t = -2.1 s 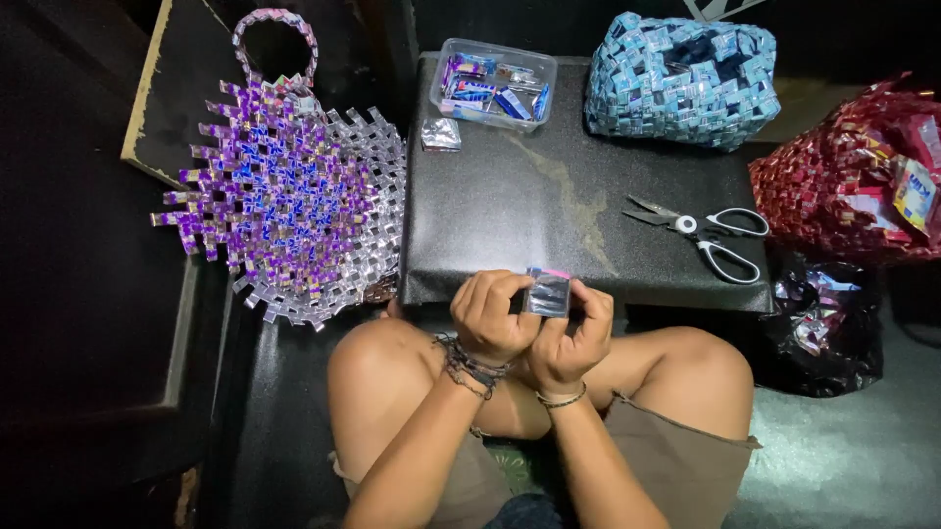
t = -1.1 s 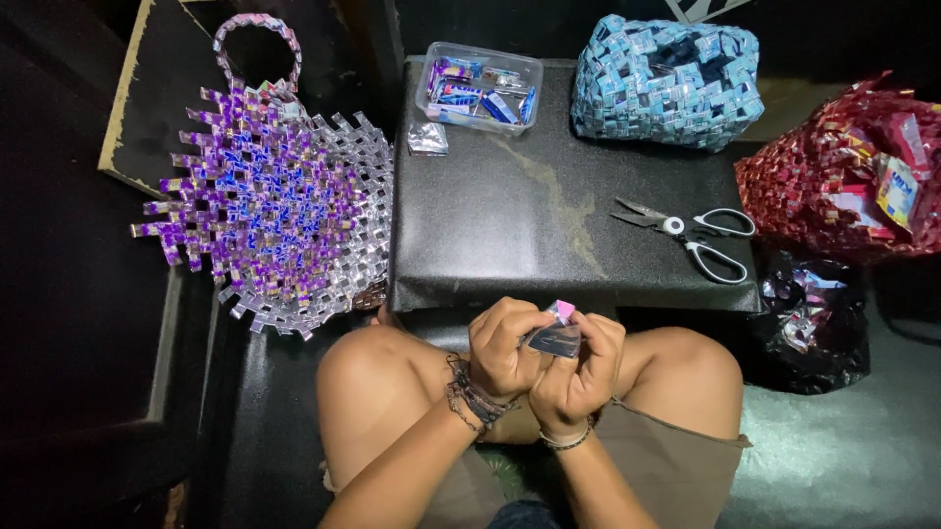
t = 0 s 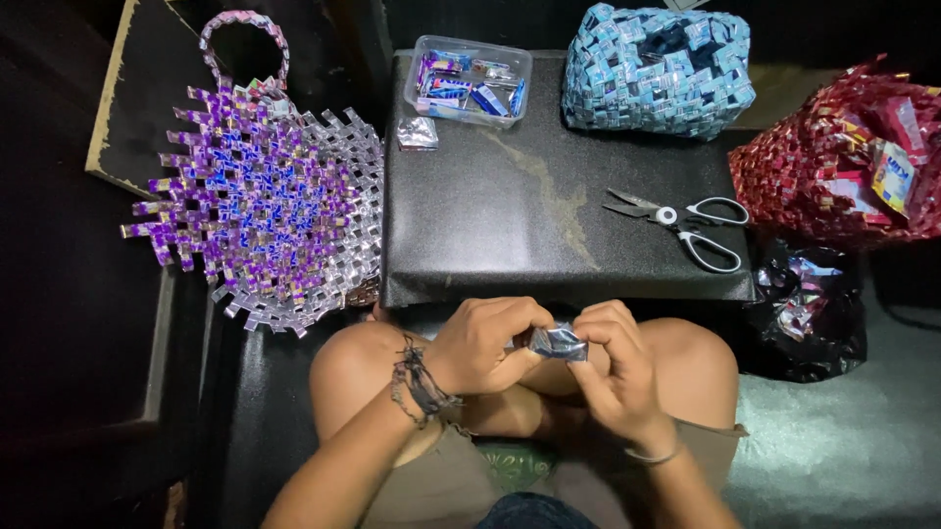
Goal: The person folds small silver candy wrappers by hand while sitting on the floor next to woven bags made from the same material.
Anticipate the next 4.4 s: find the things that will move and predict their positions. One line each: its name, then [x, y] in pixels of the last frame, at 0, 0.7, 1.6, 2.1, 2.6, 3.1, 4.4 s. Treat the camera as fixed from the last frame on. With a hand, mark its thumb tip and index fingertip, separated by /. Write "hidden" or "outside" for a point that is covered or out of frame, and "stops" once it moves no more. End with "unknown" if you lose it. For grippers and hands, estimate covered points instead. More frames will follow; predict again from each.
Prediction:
small silver candy wrapper: [557, 342] [542, 322] [575, 320] [533, 298] [496, 238] stops
left hand: [537, 350]/[545, 331] [540, 321]/[549, 305] [547, 320]/[549, 319] [533, 285]/[524, 285] [490, 228]/[486, 225] [487, 234]/[486, 223] [487, 229]/[489, 230]
right hand: [570, 359]/[571, 339] [552, 329]/[568, 313] [610, 325]/[599, 312] [542, 294]/[555, 289] [506, 234]/[507, 229] [516, 226]/[513, 220] [503, 230]/[506, 228]

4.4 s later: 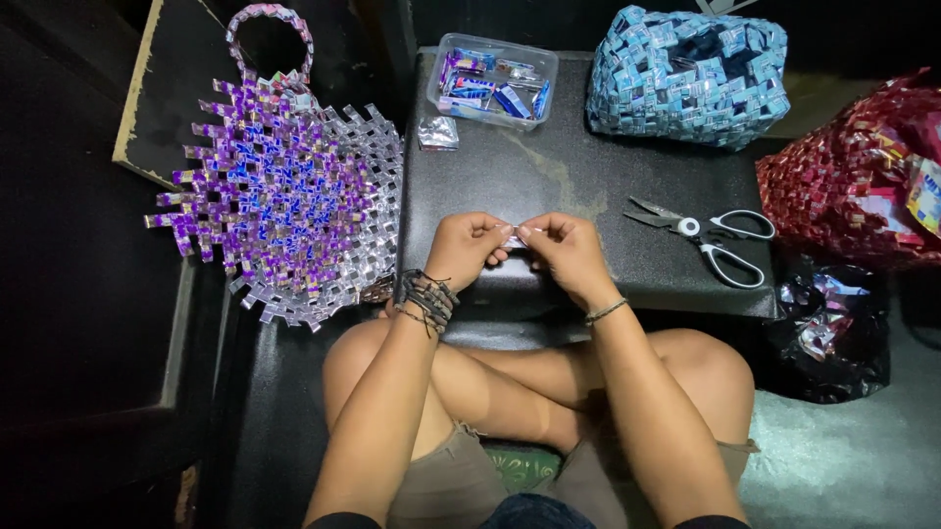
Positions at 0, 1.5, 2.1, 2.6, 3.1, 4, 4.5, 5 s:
small silver candy wrapper: [515, 237] [508, 234] [515, 230] [514, 233] [517, 232] [516, 230] [525, 226] [525, 220]
left hand: [505, 230]/[507, 231] [493, 217]/[505, 230] [501, 223]/[505, 227] [505, 226]/[507, 227] [500, 226]/[505, 225] [500, 220]/[506, 228] [505, 242]/[509, 207] [502, 229]/[505, 210]
right hand: [522, 232]/[524, 230] [519, 225]/[519, 230] [536, 214]/[531, 229] [519, 223]/[525, 230] [539, 212]/[530, 234] [545, 215]/[530, 233] [550, 228]/[553, 214] [546, 236]/[549, 225]

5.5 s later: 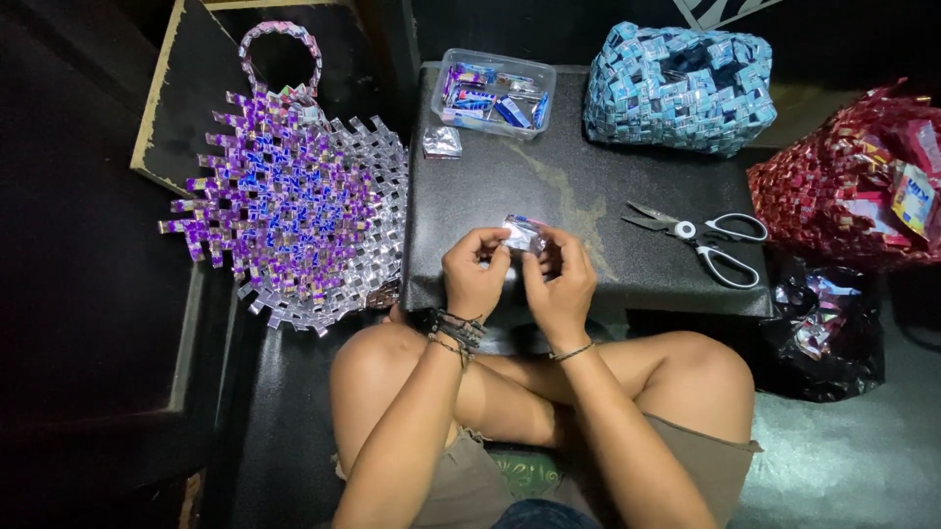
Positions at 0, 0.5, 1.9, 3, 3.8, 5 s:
small silver candy wrapper: [523, 235] [527, 246] [550, 280] [547, 294] [535, 295] [531, 274]
left hand: [502, 250]/[507, 233] [507, 257]/[511, 230] [529, 283]/[533, 284] [526, 291]/[531, 296] [530, 291]/[516, 297] [517, 280]/[517, 252]
right hand: [529, 253]/[545, 231] [538, 255]/[542, 242] [568, 276]/[555, 258] [570, 293]/[570, 295] [549, 298]/[542, 290] [546, 275]/[552, 256]

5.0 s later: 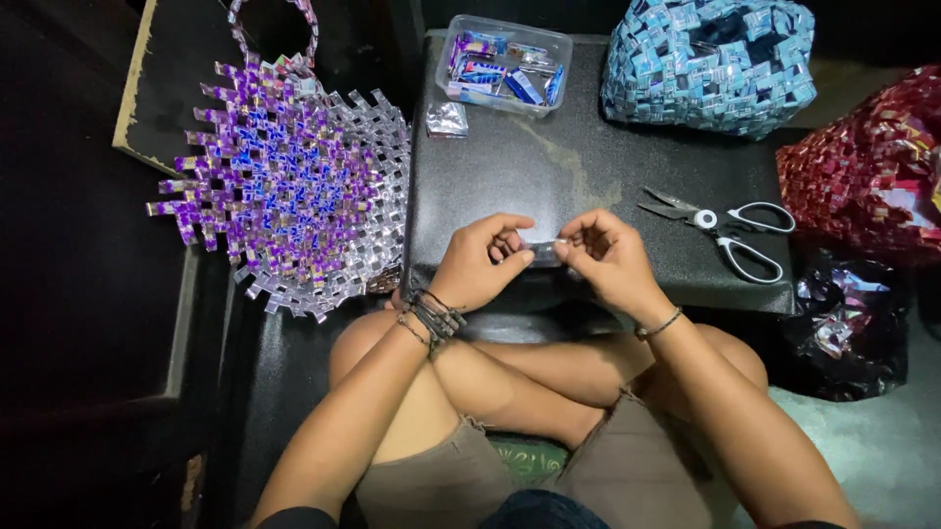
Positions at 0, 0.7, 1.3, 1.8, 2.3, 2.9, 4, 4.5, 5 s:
small silver candy wrapper: [543, 253] [546, 216] [541, 226] [537, 226] [534, 231] stops
left hand: [528, 258]/[529, 228] [532, 220]/[525, 217] [527, 217]/[525, 216] [525, 220]/[521, 220] [525, 228]/[527, 216] [525, 232]/[532, 227] [528, 232]/[532, 224] [521, 227]/[529, 224] [511, 224]/[520, 221]
right hand: [559, 253]/[566, 234] [540, 222]/[544, 217] [562, 211]/[549, 217] [553, 220]/[549, 212] [543, 230]/[546, 218] [548, 233]/[551, 222] [551, 231]/[565, 222] [542, 226]/[547, 220] [570, 215]/[550, 215]

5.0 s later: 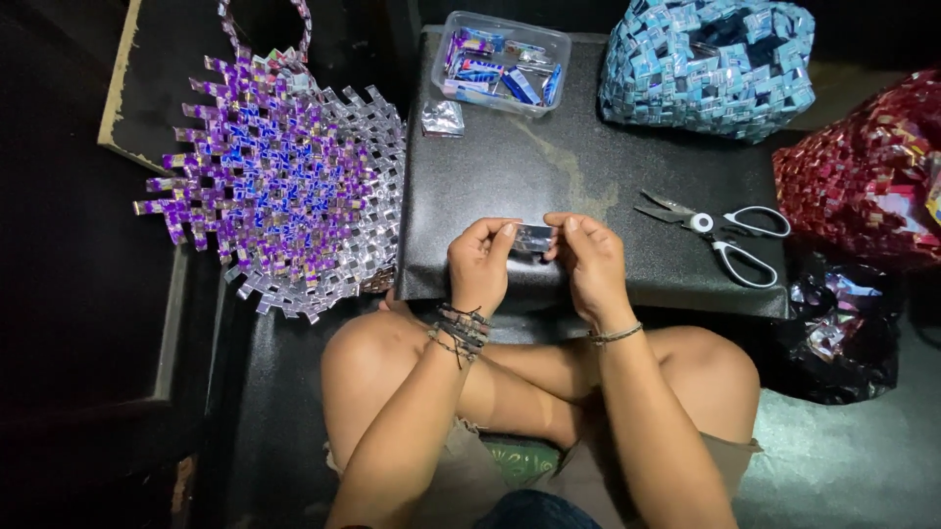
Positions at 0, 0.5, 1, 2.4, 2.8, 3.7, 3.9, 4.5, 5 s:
small silver candy wrapper: [534, 238] [542, 227] [551, 226] [543, 212] [541, 210] [539, 228] [537, 229] [542, 227] [533, 222]
left hand: [509, 228]/[517, 225] [518, 224]/[526, 213] [543, 242]/[539, 218] [505, 201]/[511, 204] [531, 216]/[525, 205] [518, 226]/[529, 218] [516, 227]/[528, 220] [531, 224]/[534, 215] [527, 225]/[529, 219]
right hand: [568, 218]/[548, 219] [569, 218]/[556, 208] [562, 233]/[563, 210] [556, 229]/[562, 221] [555, 223]/[572, 193] [559, 227]/[551, 217] [561, 230]/[553, 223] [560, 232]/[549, 229] [549, 220]/[546, 221]

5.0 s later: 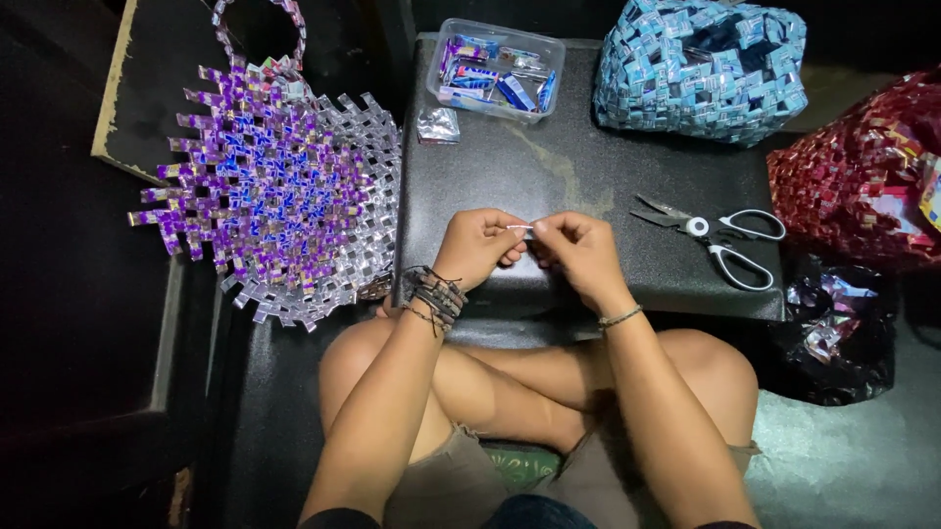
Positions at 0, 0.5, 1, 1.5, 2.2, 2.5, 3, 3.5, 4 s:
left hand: [518, 234]/[521, 227] [515, 231]/[521, 231] [516, 226]/[518, 238] [525, 233]/[524, 236] [520, 233]/[516, 241] [515, 231]/[516, 242] [509, 215]/[520, 239] [506, 223]/[493, 246] [506, 231]/[484, 213]
right hand: [540, 228]/[538, 230] [540, 228]/[542, 233] [544, 220]/[547, 239] [542, 219]/[545, 240] [544, 223]/[544, 244] [552, 217]/[547, 244] [552, 219]/[546, 242] [532, 232]/[545, 250] [523, 244]/[519, 239]

